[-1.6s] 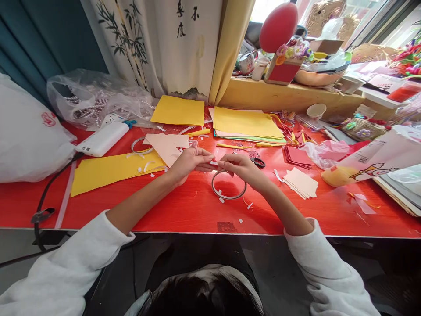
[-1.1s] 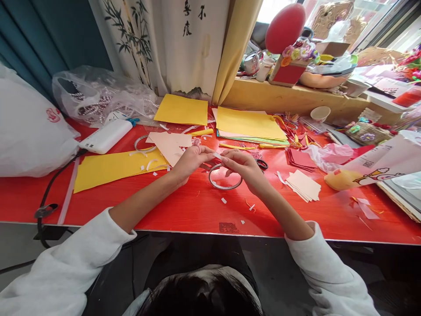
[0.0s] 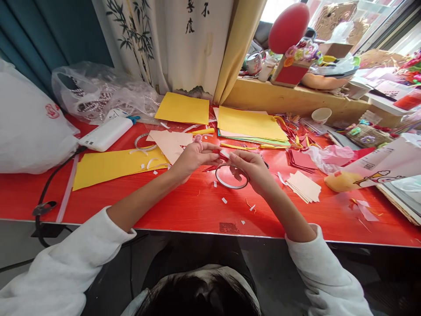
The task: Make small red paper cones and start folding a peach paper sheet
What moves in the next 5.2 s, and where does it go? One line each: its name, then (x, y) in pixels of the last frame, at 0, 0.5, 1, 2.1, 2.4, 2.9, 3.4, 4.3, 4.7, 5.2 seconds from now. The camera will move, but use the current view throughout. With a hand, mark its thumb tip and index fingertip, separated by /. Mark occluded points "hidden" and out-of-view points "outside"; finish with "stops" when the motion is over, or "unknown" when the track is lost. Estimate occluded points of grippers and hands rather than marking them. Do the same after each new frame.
thin white tape roll: (232, 176) (232, 175) (230, 175) (236, 182) stops
left hand: (222, 155)/(222, 151) (222, 157)/(223, 154) (220, 157)/(223, 154) (224, 159)/(224, 154) (225, 160)/(226, 154) (226, 158)/(219, 154) (226, 160)/(227, 158) (221, 155)/(228, 158) (225, 165)/(229, 158) (224, 159)/(225, 158)

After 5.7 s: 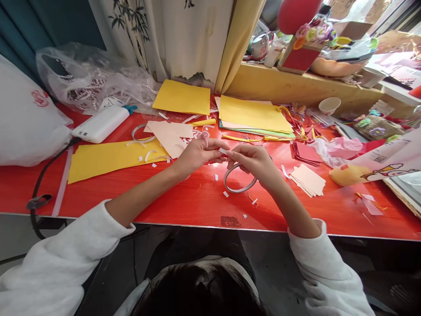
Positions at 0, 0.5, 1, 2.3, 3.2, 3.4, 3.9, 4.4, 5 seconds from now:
thin white tape roll: (241, 177) (243, 179) (243, 179) (250, 182) stops
small red paper cone: (221, 153) (221, 155) (221, 155) (224, 159) stops
left hand: (227, 152)/(229, 150) (226, 156)/(232, 152) (227, 159)/(233, 153) (226, 153)/(231, 154) (230, 155)/(230, 154) (234, 158)/(229, 154) (232, 159)/(229, 154) (229, 156)/(228, 154) (228, 156)/(227, 155)
right hand: (226, 152)/(227, 162) (226, 154)/(228, 164) (227, 155)/(229, 164) (230, 160)/(227, 169) (229, 160)/(229, 169) (228, 161)/(228, 169) (229, 160)/(227, 167) (224, 160)/(227, 169) (229, 162)/(229, 171)

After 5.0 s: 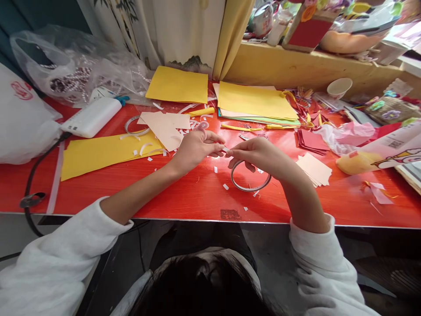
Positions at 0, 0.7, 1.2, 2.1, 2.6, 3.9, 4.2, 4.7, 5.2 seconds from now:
thin white tape roll: (251, 175) (247, 155) (248, 155) (241, 143) hidden (244, 117) (251, 111) (258, 107) (262, 104)
small red paper cone: (222, 151) (221, 139) (221, 137) (215, 137) (214, 135) (219, 146) (222, 144) (227, 140) (227, 139)
left hand: (227, 146)/(226, 145) (217, 133)/(215, 130) (217, 132)/(216, 129) (223, 142)/(221, 135) (223, 137)/(221, 136) (229, 148)/(226, 157) (230, 140)/(228, 156) (229, 143)/(222, 155) (228, 145)/(222, 154)
right hand: (227, 153)/(228, 163) (233, 142)/(233, 149) (235, 142)/(233, 148) (233, 142)/(225, 143) (230, 139)/(224, 126) (238, 137)/(225, 134) (240, 133)/(230, 129) (243, 129)/(234, 126) (246, 128)/(236, 122)

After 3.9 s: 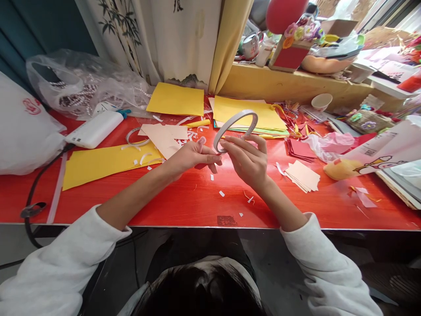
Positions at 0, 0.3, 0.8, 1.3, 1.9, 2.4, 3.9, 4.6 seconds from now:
thin white tape roll: (236, 131) (241, 126) (247, 122) (251, 119) (255, 117) (239, 137) (213, 177) (209, 177)
small red paper cone: (214, 155) (217, 154) (221, 150) (222, 149) (223, 149) (211, 141) (206, 143) (206, 137)
left hand: (223, 158)/(221, 166) (223, 151)/(222, 165) (223, 154)/(217, 164) (222, 155)/(217, 163) (221, 152)/(217, 161) (215, 143)/(211, 144) (210, 132)/(205, 134) (212, 136)/(215, 122)
right hand: (231, 147)/(219, 145) (233, 144)/(223, 141) (235, 140)/(227, 137) (238, 139)/(229, 134) (242, 138)/(232, 132) (232, 142)/(226, 136) (215, 161)/(207, 164) (254, 161)/(252, 154)

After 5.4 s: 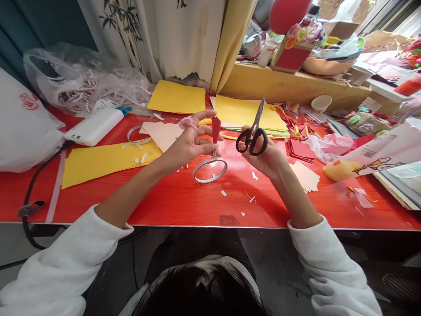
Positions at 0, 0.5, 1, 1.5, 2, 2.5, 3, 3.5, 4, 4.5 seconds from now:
small red paper cone: (216, 129) (225, 128) (223, 128) (224, 132) (223, 131) (224, 131) (224, 131) (222, 129) (220, 123) (218, 114)
black-handled scissors: (255, 133) (262, 135) (259, 166) (251, 164) (245, 164) (244, 163) (244, 162) stops
left hand: (221, 149)/(219, 117) (223, 157)/(232, 140) (220, 162)/(234, 138) (223, 164)/(235, 142) (224, 165)/(236, 144) (224, 164)/(237, 141) (224, 165)/(237, 140) (222, 163)/(236, 139) (221, 162)/(232, 131) (222, 163)/(229, 118)
right hand: (253, 134)/(237, 130) (272, 134)/(239, 129) (253, 183)/(243, 173) (245, 181)/(243, 176) (239, 181)/(241, 176) (236, 179)/(242, 175) (235, 179)/(252, 174) (236, 177)/(251, 171) (237, 174)/(244, 168) (237, 175)/(225, 161)

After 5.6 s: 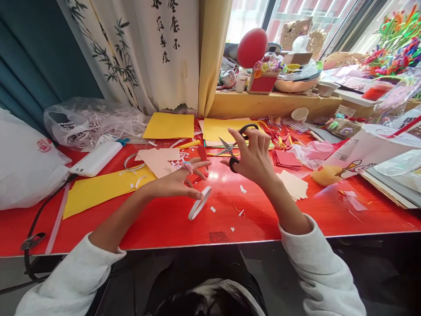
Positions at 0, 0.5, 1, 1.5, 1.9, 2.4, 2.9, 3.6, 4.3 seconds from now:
thin white tape roll: (200, 203) (208, 201) stops
small red paper cone: (203, 154) (207, 173) (206, 167) (225, 179) stops
black-handled scissors: (234, 147) (235, 146) (239, 144) (240, 145) (227, 150) (223, 152) (230, 150) (228, 151) (226, 153)
left hand: (203, 197)/(214, 166) (201, 187)/(204, 189) (206, 170)/(209, 165) (214, 146)/(217, 148) (221, 155)/(218, 156) (212, 147)/(212, 150) (183, 147)/(180, 157) (185, 156)/(185, 156) (186, 154)/(180, 159)
right hand: (230, 158)/(229, 129) (232, 154)/(233, 131) (240, 152)/(240, 128) (243, 153)/(244, 128) (232, 158)/(227, 135) (226, 159)/(222, 136) (230, 159)/(233, 131) (229, 161)/(229, 136) (228, 163)/(228, 137)

